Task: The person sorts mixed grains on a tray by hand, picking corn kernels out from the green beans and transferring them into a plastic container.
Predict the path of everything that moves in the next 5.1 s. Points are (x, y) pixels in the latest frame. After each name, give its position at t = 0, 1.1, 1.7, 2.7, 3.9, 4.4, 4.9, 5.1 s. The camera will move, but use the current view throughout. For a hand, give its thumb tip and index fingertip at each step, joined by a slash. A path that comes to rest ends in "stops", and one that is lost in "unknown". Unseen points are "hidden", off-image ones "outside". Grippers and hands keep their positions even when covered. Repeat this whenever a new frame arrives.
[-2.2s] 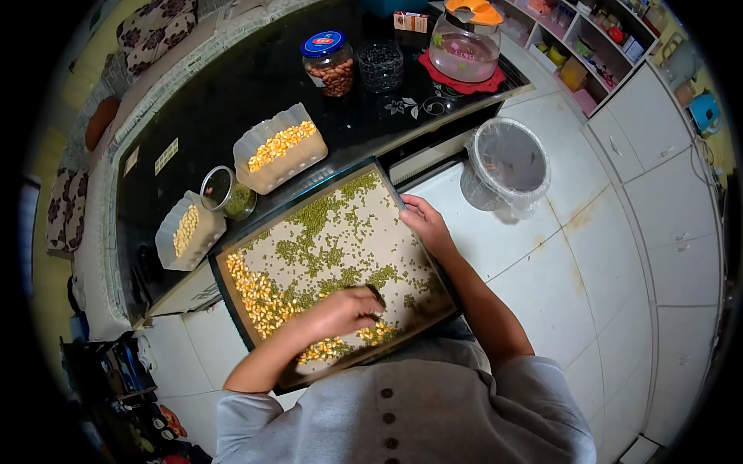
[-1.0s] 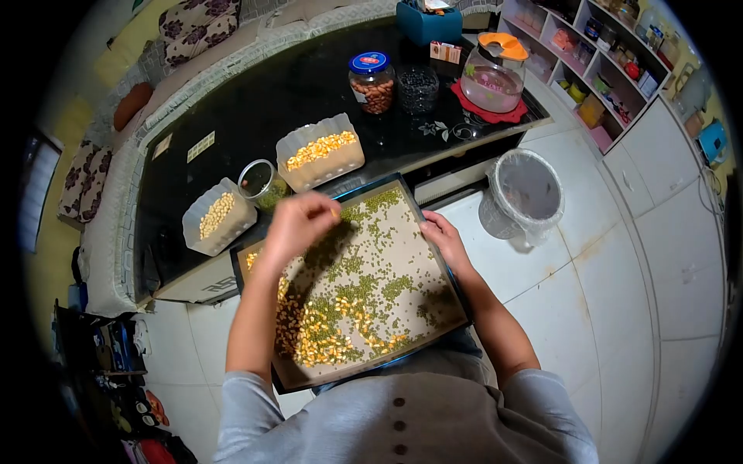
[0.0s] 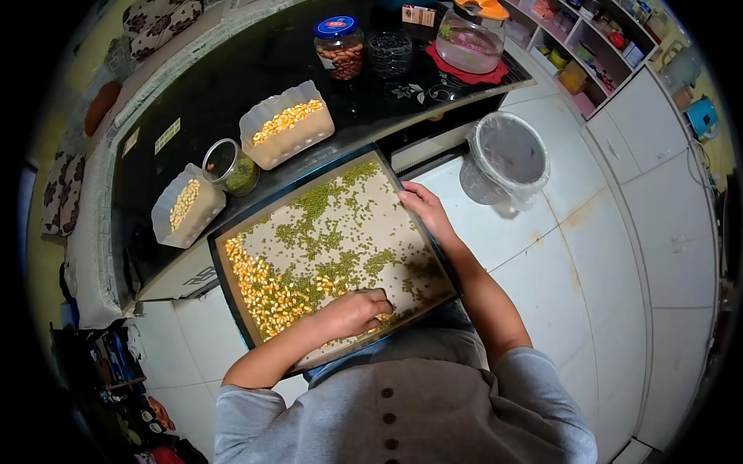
pinch of yellow corn kernels: (382, 317) (370, 304) (375, 301) hidden (284, 113) hidden hidden hidden
left hand: (379, 325)/(388, 314) (365, 308)/(368, 303) (376, 308)/(376, 300) (366, 306)/(366, 302) (284, 112)/(282, 108) (385, 313)/(393, 305) (376, 312)/(382, 310) (378, 315)/(383, 312)

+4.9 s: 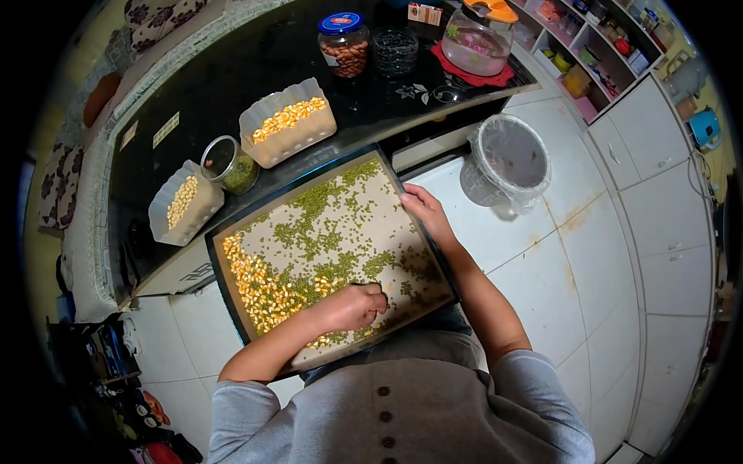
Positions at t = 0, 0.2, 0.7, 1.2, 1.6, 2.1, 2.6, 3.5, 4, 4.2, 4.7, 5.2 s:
pinch of yellow corn kernels: hidden hidden hidden hidden hidden hidden hidden (310, 279) (308, 278) (307, 278) (314, 276) (292, 221)
left hand: (374, 314)/(380, 313) (376, 318)/(382, 314) (374, 323)/(380, 314) (375, 323)/(375, 318) (388, 280)/(388, 275) (302, 137)/(297, 136) (327, 253)/(330, 247) (310, 282)/(310, 279) (325, 295)/(327, 287) (320, 282)/(320, 277) (323, 283)/(327, 274) (328, 284)/(327, 281)

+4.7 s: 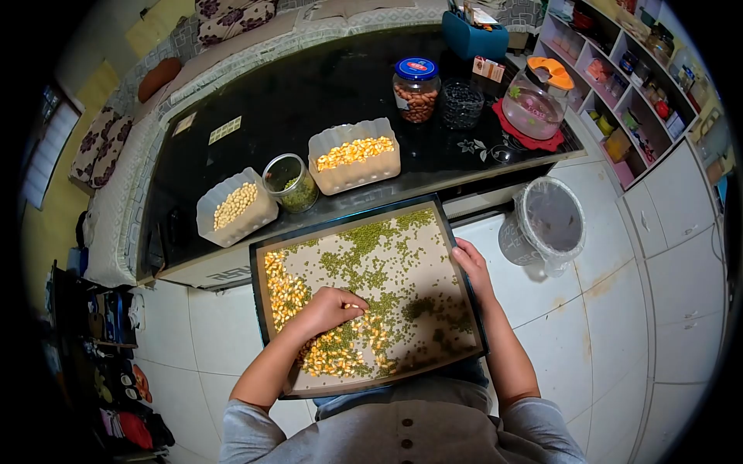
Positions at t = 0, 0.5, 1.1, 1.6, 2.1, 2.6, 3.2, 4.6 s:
pinch of yellow corn kernels: (353, 306) (346, 251) (339, 166) hidden hidden hidden hidden hidden
left hand: (361, 314)/(366, 307) (364, 316)/(365, 313) (342, 172)/(340, 174) (350, 257)/(353, 250) (355, 330)/(356, 323) (354, 329)/(357, 325) (360, 328)/(360, 324) (361, 327)/(363, 319)

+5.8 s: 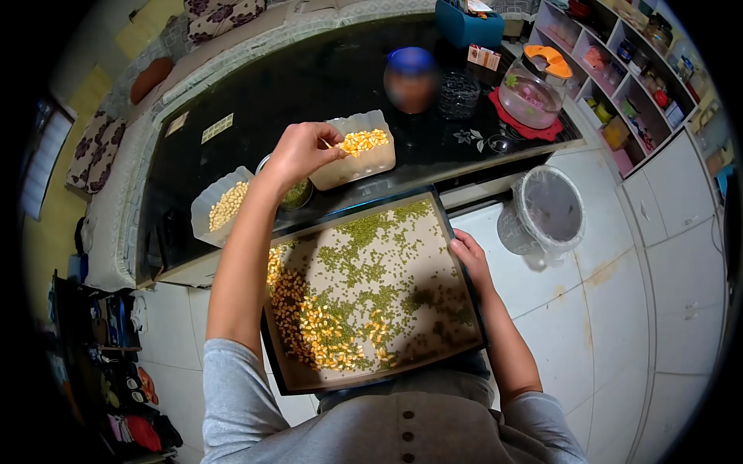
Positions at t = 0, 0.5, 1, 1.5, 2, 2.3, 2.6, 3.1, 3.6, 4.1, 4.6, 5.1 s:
pinch of yellow corn kernels: hidden hidden hidden hidden hidden hidden hidden hidden hidden (385, 318) (386, 320) (352, 184)
left hand: (337, 151)/(333, 144) (365, 325)/(367, 314) (366, 328)/(365, 323) (367, 314)/(369, 309) (367, 314)/(367, 309) (366, 312)/(368, 307) (342, 211)/(349, 206) (361, 229)/(364, 223) (374, 320)/(374, 314) (382, 322)/(389, 316) (381, 323)/(384, 319) (346, 186)/(345, 187)

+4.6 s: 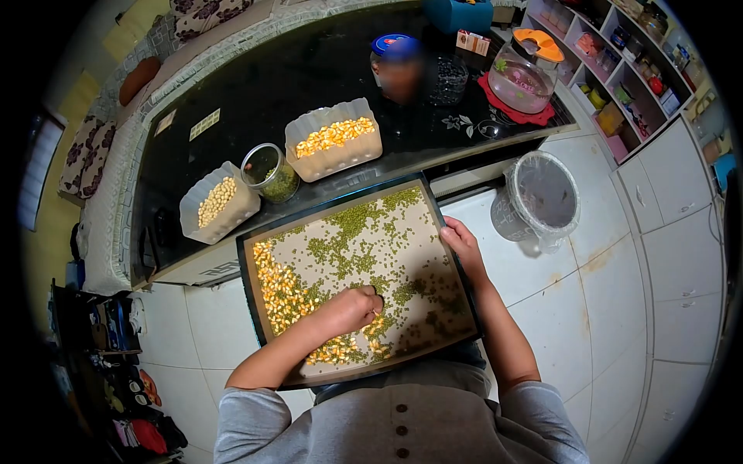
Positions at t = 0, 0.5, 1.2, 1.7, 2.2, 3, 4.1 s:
pinch of yellow corn kernels: (377, 312) (336, 174) hidden hidden hidden hidden hidden
left hand: (372, 314)/(376, 311) (330, 177)/(329, 177) (358, 327)/(361, 318) (361, 326)/(362, 321) (369, 330)/(369, 326) (324, 136)/(321, 133) (371, 326)/(373, 322)

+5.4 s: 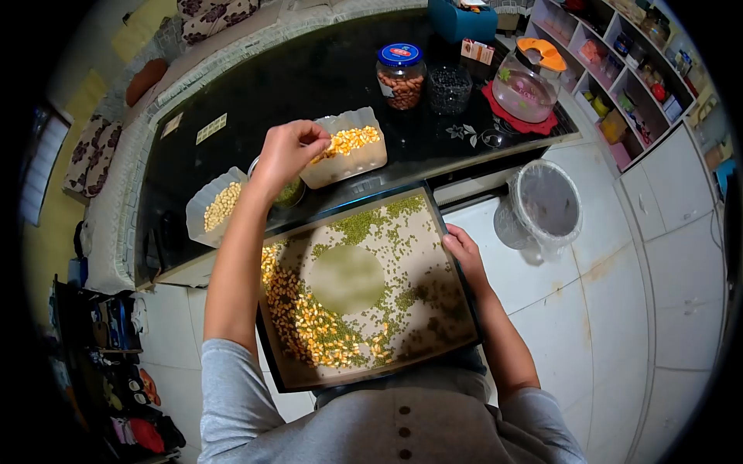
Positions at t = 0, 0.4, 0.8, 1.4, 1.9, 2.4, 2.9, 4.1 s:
left hand: (326, 147)/(324, 145) (364, 326)/(367, 320) (364, 340)/(363, 337) (381, 331)/(384, 326) (351, 248)/(352, 246) (304, 155)/(304, 152) (374, 343)/(376, 336) (364, 273)/(365, 270)

